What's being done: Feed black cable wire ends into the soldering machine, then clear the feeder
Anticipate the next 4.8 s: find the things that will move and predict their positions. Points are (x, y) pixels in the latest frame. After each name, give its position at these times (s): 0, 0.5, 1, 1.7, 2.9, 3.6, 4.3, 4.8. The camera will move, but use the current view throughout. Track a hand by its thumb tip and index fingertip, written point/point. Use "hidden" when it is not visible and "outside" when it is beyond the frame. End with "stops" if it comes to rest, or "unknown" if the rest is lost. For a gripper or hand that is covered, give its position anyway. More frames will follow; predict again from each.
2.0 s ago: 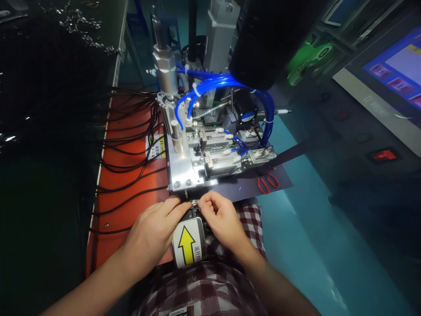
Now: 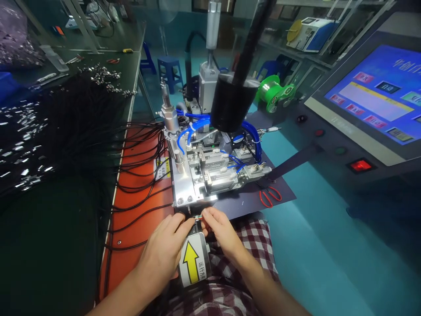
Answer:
black cable: (126, 248) (129, 247) (119, 256) (140, 222) stops
left hand: (181, 233)/(194, 221) (182, 232)/(194, 220) (158, 256)/(165, 231) (161, 232)/(162, 210) (205, 246)/(207, 253) (210, 236)/(203, 242) (202, 234)/(204, 239) (201, 234)/(198, 238)
right hand: (201, 209)/(203, 222) (199, 211)/(201, 221) (199, 213)/(201, 222) (224, 212)/(218, 220) (209, 238)/(208, 240) (212, 230)/(216, 234) (201, 239)/(202, 244) (199, 240)/(202, 247)

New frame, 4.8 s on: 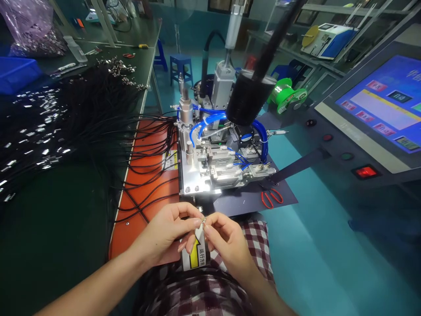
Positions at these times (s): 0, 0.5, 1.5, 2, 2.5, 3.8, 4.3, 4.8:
black cable: (139, 209) (139, 209) (142, 215) (143, 216) (144, 220) (145, 221) (143, 217) (143, 217)
left hand: (206, 220)/(202, 224) (204, 215)/(205, 223) (208, 231)/(209, 235) (209, 228)/(207, 231) (206, 233)/(208, 237) (205, 235)/(208, 244) (207, 226)/(205, 229) (208, 222)/(206, 228)
right hand: (204, 226)/(205, 233) (205, 227)/(204, 235) (211, 225)/(212, 230) (212, 226)/(212, 231) (214, 230)/(212, 230) (219, 230)/(212, 236) (215, 224)/(211, 224) (209, 225)/(209, 231)

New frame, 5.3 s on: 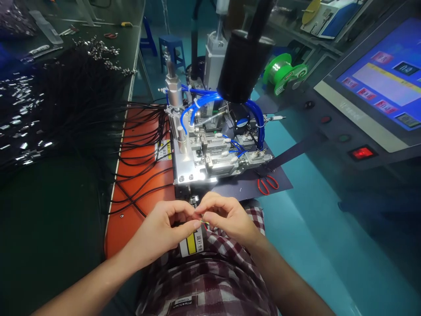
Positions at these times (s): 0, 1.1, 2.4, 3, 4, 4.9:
black cable: (134, 205) (132, 206) (136, 207) (133, 214) stops
left hand: (204, 223)/(201, 227) (201, 212)/(200, 215) (199, 212)/(202, 213) (187, 204)/(197, 201) (184, 206)/(196, 198) (182, 208)/(194, 198)
right hand: (203, 214)/(198, 214) (198, 216)/(200, 224) (200, 209)/(203, 217) (199, 196)/(203, 202) (199, 194)/(202, 203) (204, 194)/(205, 202)

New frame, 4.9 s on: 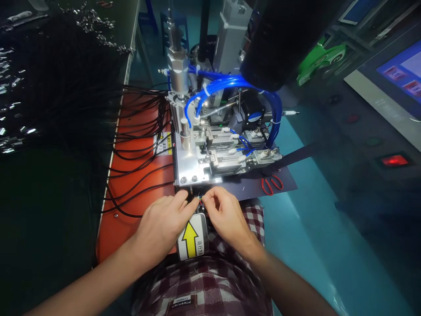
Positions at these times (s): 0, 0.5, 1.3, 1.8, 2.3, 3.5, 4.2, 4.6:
black cable: (126, 214) (133, 212) (132, 211) (132, 211) (136, 211) (117, 219) (125, 216) (127, 218)
right hand: (207, 195)/(207, 204) (208, 197)/(207, 201) (209, 196)/(205, 201) (213, 195)/(209, 200) (204, 197)/(205, 203) (200, 194)/(199, 200) (205, 199)/(205, 206) (205, 200)/(206, 208)

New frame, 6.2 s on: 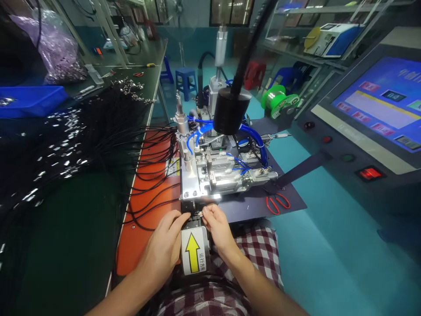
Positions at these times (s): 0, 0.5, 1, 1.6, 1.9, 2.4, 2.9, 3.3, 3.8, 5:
black cable: (142, 227) (152, 202) stops
black cable: hidden hidden hidden (119, 237) (127, 221) (127, 246) (129, 245) (126, 242) (126, 248) (128, 247)
left hand: (179, 229)/(190, 217) (174, 242)/(179, 220) (169, 224)/(175, 209) (143, 271)/(147, 280) (165, 234)/(165, 242) (208, 223)/(209, 232) (210, 226)/(207, 235) (210, 230)/(211, 238) (210, 230)/(203, 235) (209, 229)/(201, 232)
right hand: (203, 206)/(207, 216) (213, 204)/(209, 213) (220, 216)/(221, 230) (224, 217)/(227, 232) (212, 218)/(207, 226) (216, 218)/(214, 228) (213, 223)/(215, 229) (210, 220)/(211, 225) (213, 223)/(216, 228) (212, 225)/(215, 226)

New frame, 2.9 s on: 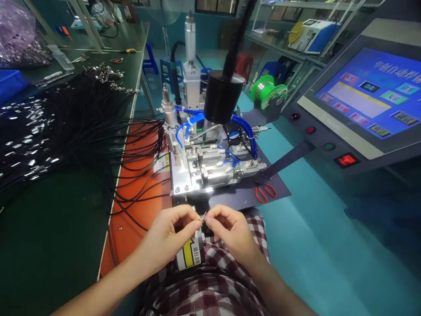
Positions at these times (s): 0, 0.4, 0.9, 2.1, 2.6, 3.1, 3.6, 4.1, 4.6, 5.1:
left hand: (203, 221)/(201, 231) (203, 225)/(204, 233) (203, 225)/(196, 231) (202, 224)/(194, 228) (202, 224)/(193, 228) (200, 218)/(199, 220) (197, 220)/(195, 227) (197, 219)/(192, 227) (197, 218)/(192, 224) (196, 218)/(195, 221)
right hand: (206, 218)/(208, 224) (203, 215)/(204, 220) (206, 218)/(209, 223) (205, 220)/(208, 221) (203, 220)/(203, 225) (201, 223)/(201, 228) (195, 225)/(197, 234) (197, 228)/(195, 231) (198, 219)/(199, 222) (199, 221)/(200, 227)

